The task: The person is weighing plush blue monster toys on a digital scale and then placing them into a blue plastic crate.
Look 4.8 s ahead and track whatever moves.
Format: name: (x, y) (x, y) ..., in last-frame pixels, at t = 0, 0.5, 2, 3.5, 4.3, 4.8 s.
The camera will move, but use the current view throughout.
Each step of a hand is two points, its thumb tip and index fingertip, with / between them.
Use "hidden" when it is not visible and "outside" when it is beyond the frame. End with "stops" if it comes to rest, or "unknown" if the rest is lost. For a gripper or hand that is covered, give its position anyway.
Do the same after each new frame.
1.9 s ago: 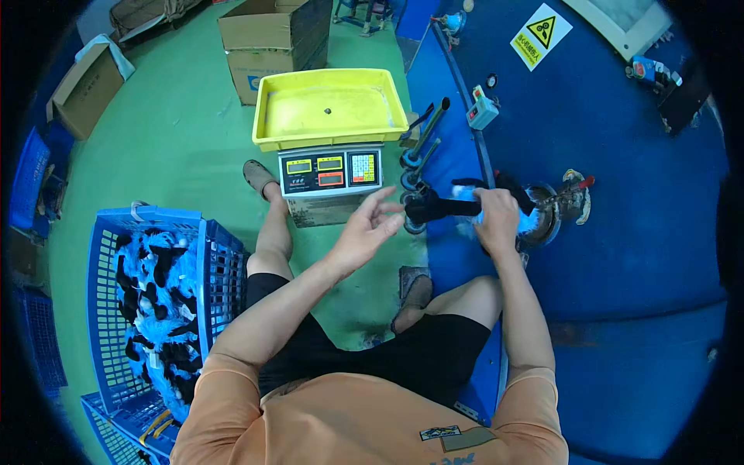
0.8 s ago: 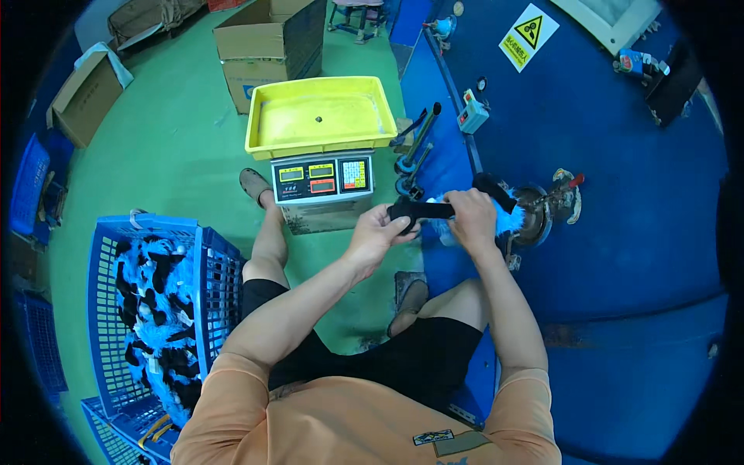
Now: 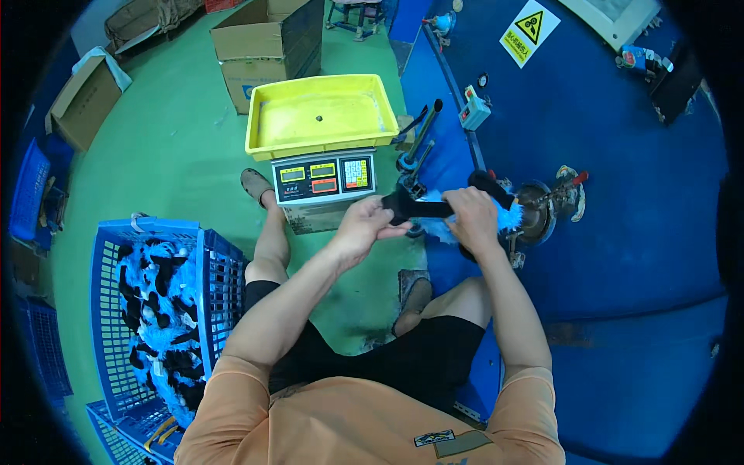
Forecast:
blue plush monster toy: (471, 216) (466, 217) (435, 220) (470, 222) (425, 227) (445, 209)
left hand: (395, 214)/(398, 209) (391, 208)/(390, 203) (384, 214)/(386, 198) (407, 197)/(405, 198) (333, 209)/(341, 206) (410, 204)/(401, 191)
right hand: (449, 215)/(448, 200) (440, 215)/(442, 203) (419, 260)/(414, 244) (449, 213)/(455, 202) (389, 214)/(406, 202) (452, 175)/(464, 178)

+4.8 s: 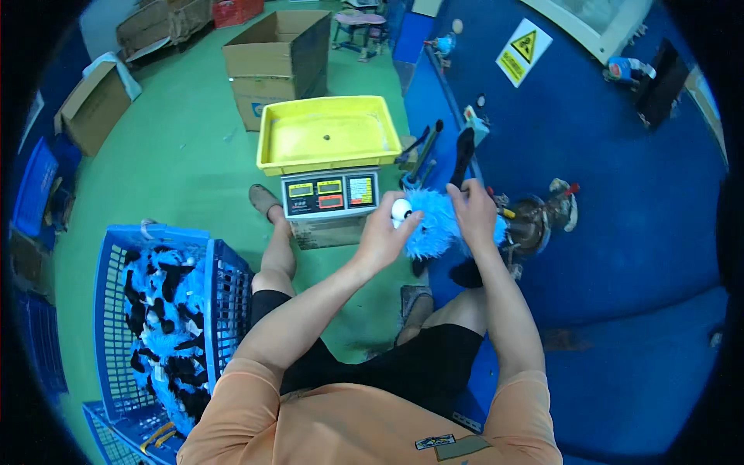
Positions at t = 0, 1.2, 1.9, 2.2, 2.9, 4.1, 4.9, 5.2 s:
blue plush monster toy: (444, 223) (429, 218) (431, 230) (419, 225) (438, 219) (419, 220) (421, 223) (435, 218)
left hand: (411, 218)/(403, 206) (385, 191)/(388, 190) (393, 221)/(395, 204) (375, 227)/(371, 205) (407, 217)/(401, 197) (381, 227)/(371, 208) (388, 232)/(376, 219) (402, 228)/(387, 209)
right hand: (451, 191)/(462, 194) (422, 220)/(428, 213) (422, 223)/(430, 211) (407, 217)/(418, 208) (452, 198)/(458, 208) (434, 194)/(442, 206) (436, 198)/(447, 208) (451, 193)/(461, 204)

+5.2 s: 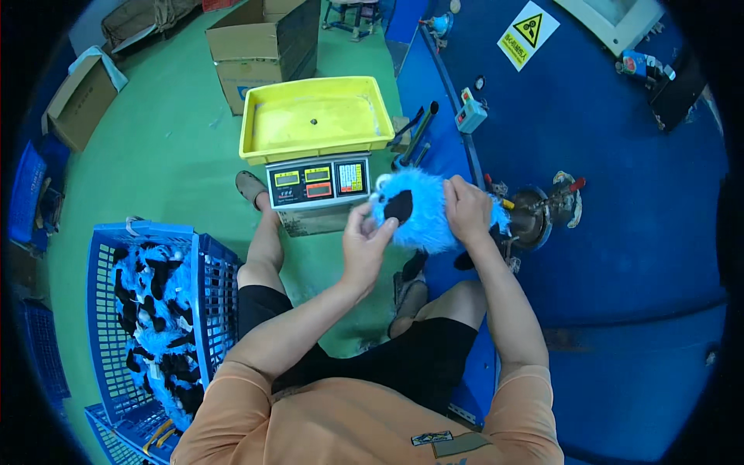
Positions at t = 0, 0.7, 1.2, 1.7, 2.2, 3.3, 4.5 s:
blue plush monster toy: (430, 210) (375, 214) (393, 203) (382, 207) (379, 203) (362, 199) (309, 122)
left hand: (395, 221)/(379, 200) (385, 233)/(377, 221) (395, 230)/(392, 225) (386, 230)/(384, 225) (389, 223)/(383, 217) (369, 218)/(365, 215) (314, 230)/(314, 233)
right hand: (448, 182)/(458, 195) (394, 189)/(407, 196) (435, 188)/(445, 198) (426, 185)/(435, 195) (424, 184)/(431, 194) (407, 181)/(415, 190) (425, 179)/(434, 190)

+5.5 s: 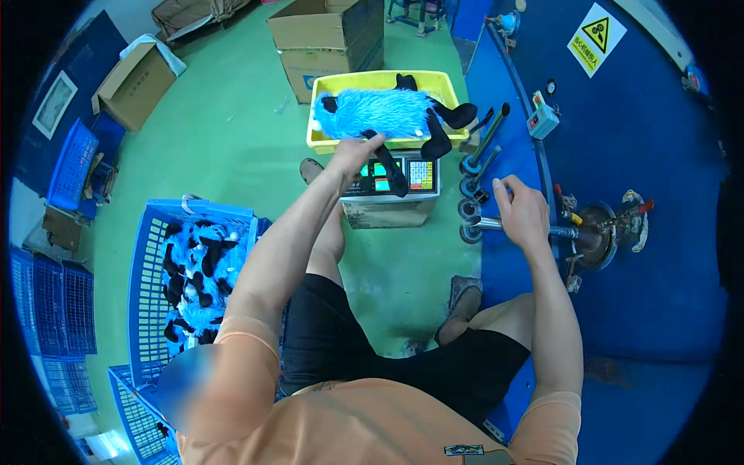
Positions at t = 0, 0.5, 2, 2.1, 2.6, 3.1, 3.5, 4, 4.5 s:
blue plush monster toy: (378, 115) (313, 128) (348, 240) (345, 240) (352, 240) (442, 219) (426, 215) (471, 219) (481, 218)
left hand: (378, 135)/(378, 151) (313, 189)/(328, 196) (317, 260)/(355, 271) (314, 260)/(350, 271) (316, 262)/(352, 272) (430, 238)/(438, 268) (426, 237)/(433, 264) (482, 251)/(470, 274) (490, 254)/(472, 277)
right hand: (499, 185)/(506, 195) (466, 186)/(473, 184) (415, 238)/(427, 235) (408, 238)/(419, 235) (406, 242)/(414, 232) (493, 231)/(503, 214) (494, 224)/(500, 206) (504, 189)/(506, 182) (527, 189)/(532, 202)

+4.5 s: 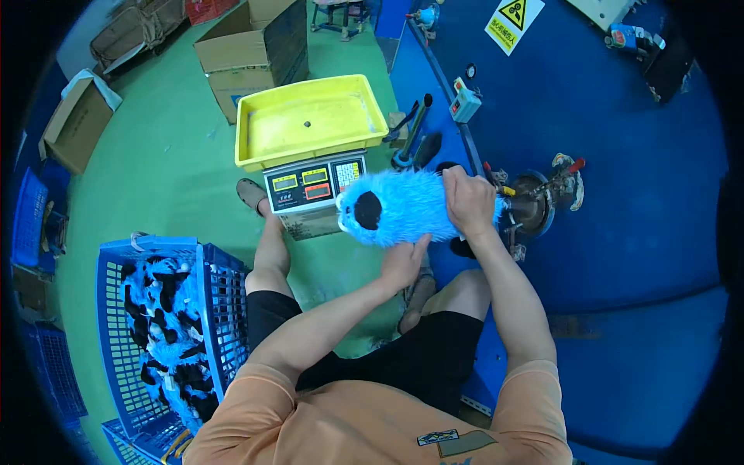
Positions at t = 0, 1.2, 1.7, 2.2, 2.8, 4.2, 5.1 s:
blue plush monster toy: hidden (179, 320) (181, 309) (123, 305) (296, 305) (310, 237) (416, 216)
left hand: (427, 240)/(414, 265) (120, 447)/(118, 438) (196, 308)/(196, 309) (152, 288)/(154, 278) (276, 290)/(281, 259) (309, 246)/(320, 232) (396, 250)/(401, 244)
right hand: (451, 172)/(458, 183) (432, 158)/(436, 156) (429, 170)/(436, 189) (392, 178)/(397, 189) (335, 287)/(324, 271) (354, 229)/(353, 223) (497, 225)/(496, 207)

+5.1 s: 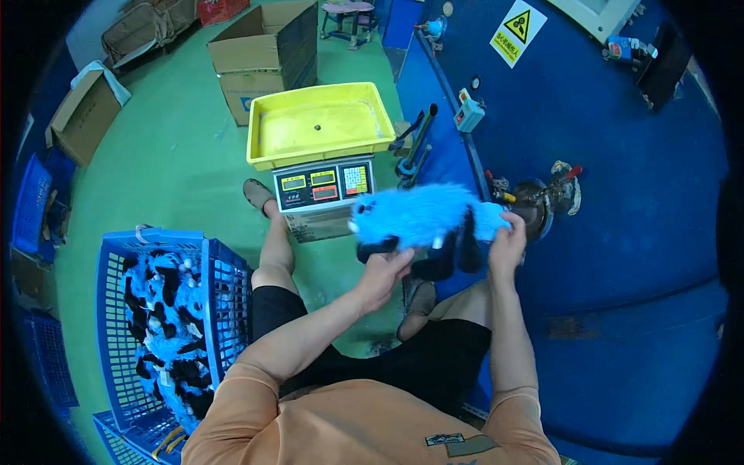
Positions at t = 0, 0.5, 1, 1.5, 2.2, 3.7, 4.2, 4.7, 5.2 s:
blue plush monster toy: (421, 217) (413, 206) (439, 212) (464, 219) (449, 219) (468, 217) (439, 218) (417, 213) (436, 224)
left hand: (400, 250)/(404, 246) (363, 209)/(365, 204) (335, 212)/(330, 205) (403, 224)/(403, 204) (379, 226)/(380, 221) (389, 210)/(388, 211) (337, 234)/(343, 235) (359, 206)/(374, 202) (413, 254)/(411, 237)
right hand: (497, 229)/(497, 212) (405, 202)/(411, 191) (415, 208)/(418, 202) (446, 216)/(444, 204) (423, 215)/(425, 201) (441, 213)/(441, 205) (404, 214)/(405, 205) (428, 251)/(421, 230) (399, 215)/(400, 195)

